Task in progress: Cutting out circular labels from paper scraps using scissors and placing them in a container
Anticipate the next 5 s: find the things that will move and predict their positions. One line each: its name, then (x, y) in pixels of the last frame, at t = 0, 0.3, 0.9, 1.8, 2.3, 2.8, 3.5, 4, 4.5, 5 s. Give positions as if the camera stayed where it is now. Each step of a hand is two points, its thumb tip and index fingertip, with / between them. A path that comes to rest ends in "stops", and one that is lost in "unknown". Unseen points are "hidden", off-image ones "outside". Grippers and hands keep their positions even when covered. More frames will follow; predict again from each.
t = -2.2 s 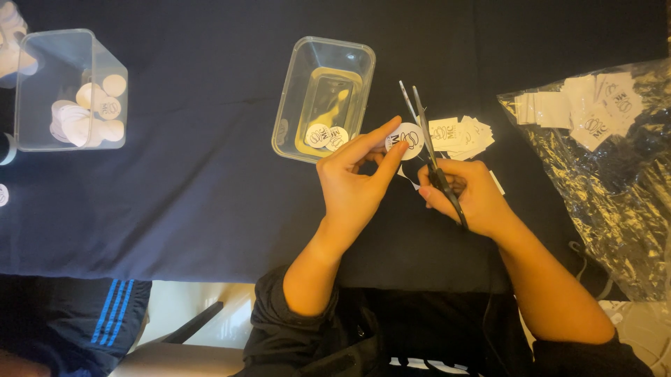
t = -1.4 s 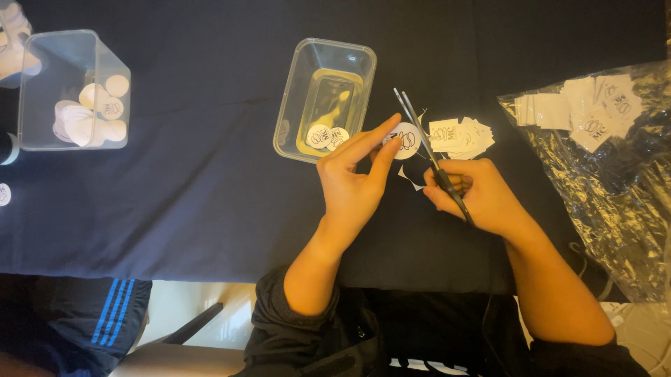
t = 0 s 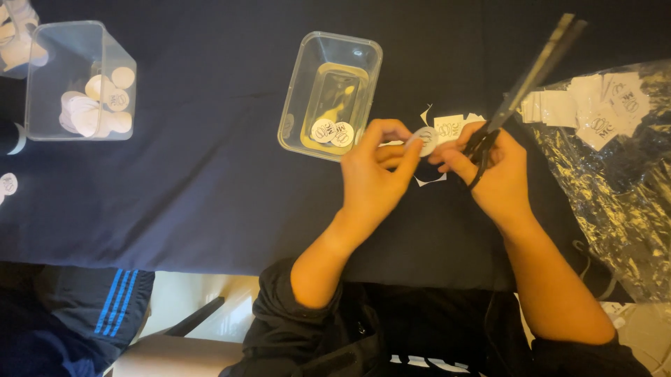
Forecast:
black-handled scissors: (508, 107) (502, 106) (522, 92) (489, 126) (489, 111) (421, 161) (415, 163) (423, 159) stops
round white printed label: (423, 141) (411, 134) (340, 127) (336, 138) stops
square white MC label: (449, 128) (449, 128) (449, 128) (436, 144) (418, 128) (384, 115) (385, 120) (404, 130) (409, 135) (408, 136)
square white printed paper: hidden hidden hidden (453, 156) (435, 137) stops
left hand: (416, 142)/(405, 134) (405, 132)/(401, 119) (341, 113)/(339, 93) (430, 143)/(426, 138) (416, 134)/(419, 125) (379, 117)/(371, 108) (387, 122)/(366, 118) (410, 134)/(397, 128) (414, 138)/(400, 139) (414, 136)/(398, 142)
right hand: (441, 151)/(457, 144) (440, 147)/(456, 139) (482, 127)/(509, 101) (449, 134)/(471, 130) (444, 142)/(463, 133) (399, 199)/(402, 178) (396, 196)/(397, 184) (400, 194)/(401, 181) (401, 190)/(403, 186) (401, 188)/(407, 190)

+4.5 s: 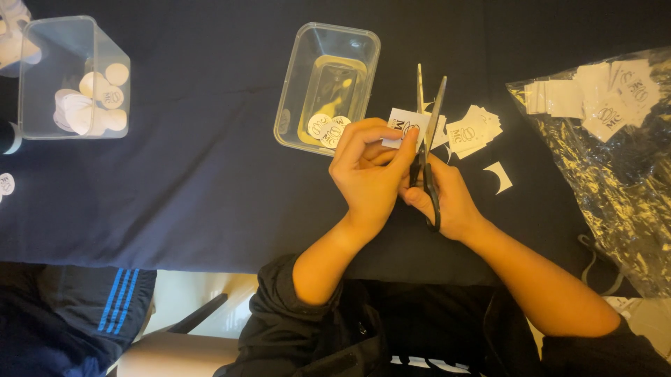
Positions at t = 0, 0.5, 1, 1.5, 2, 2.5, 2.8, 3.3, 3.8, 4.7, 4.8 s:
black-handled scissors: (425, 153) (424, 153) (425, 152) (425, 150) (426, 150) (431, 147) (432, 148) (433, 146) (435, 143) (422, 151) (421, 152)
square white MC label: (407, 130) (406, 131) (407, 129) (406, 127) (404, 125) (406, 122) (407, 122) (406, 121) (405, 119) stops
left hand: (413, 133)/(398, 135) (413, 131)/(396, 137) (411, 130)/(397, 135) (412, 129)/(397, 133) (410, 127)/(395, 131) (414, 129)/(400, 120) (415, 130)/(402, 117) (412, 130)/(402, 116) (410, 128)/(400, 111) stops
right hand: (400, 187)/(403, 183) (400, 185)/(406, 186) (397, 183)/(405, 186) (395, 180)/(402, 184) (401, 179)/(406, 183) (408, 178)/(412, 179) (409, 176)/(413, 177) (413, 175)/(417, 180) (421, 177)/(424, 178) (402, 182)/(408, 189) (401, 184)/(406, 191)

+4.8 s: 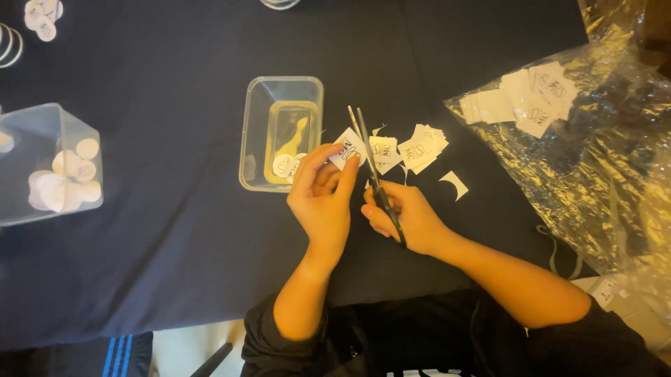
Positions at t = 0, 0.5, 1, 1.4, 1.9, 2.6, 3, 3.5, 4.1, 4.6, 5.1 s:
black-handled scissors: (374, 177) (383, 177) (385, 178) (383, 176) (384, 176) (384, 173) (385, 171) (377, 174) (390, 184) (379, 175) (386, 178)
square white MC label: (348, 150) (353, 154) (352, 155) (354, 156) (355, 155) (352, 155) (348, 154) (348, 151) (368, 154) (353, 153) (358, 158)
left hand: (354, 160)/(339, 148) (357, 162)/(342, 148) (359, 163)/(344, 148) (362, 165)/(346, 150) (363, 165)/(347, 151) (360, 164)/(343, 148) (353, 160)/(338, 146) (349, 159)/(337, 147) (371, 166)/(356, 149) (361, 165)/(347, 150) (365, 167)/(352, 152)
right hand: (362, 209)/(368, 214) (364, 207)/(368, 210) (361, 209)/(364, 214) (363, 209)/(369, 213) (365, 206)/(369, 212) (368, 203)/(370, 207) (375, 201)/(377, 204) (367, 206)/(372, 207) (376, 213)/(384, 221) (361, 207)/(370, 212) (364, 208)/(367, 210)

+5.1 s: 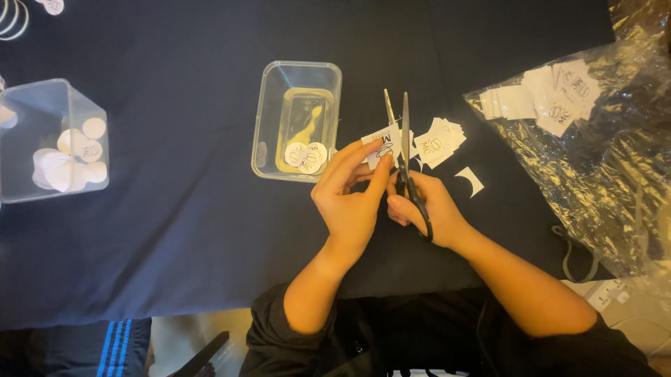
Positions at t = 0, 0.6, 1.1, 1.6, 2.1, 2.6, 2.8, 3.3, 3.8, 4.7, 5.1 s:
left hand: (388, 157)/(376, 141) (389, 157)/(377, 140) (385, 155)/(376, 138) (384, 155)/(378, 138) (387, 156)/(379, 139) (385, 157)/(376, 140) (384, 156)/(376, 138) (381, 155)/(374, 138) (385, 160)/(379, 142) (372, 155)/(365, 137) (380, 160)/(375, 139)
right hand: (380, 200)/(383, 202) (387, 196)/(385, 198) (389, 198)/(389, 201) (390, 201)/(390, 207) (390, 202)/(389, 206) (392, 201)/(392, 207) (393, 200)/(394, 207) (393, 202)/(394, 207) (392, 204)/(390, 203) (398, 202)/(401, 204) (397, 200)/(399, 204)

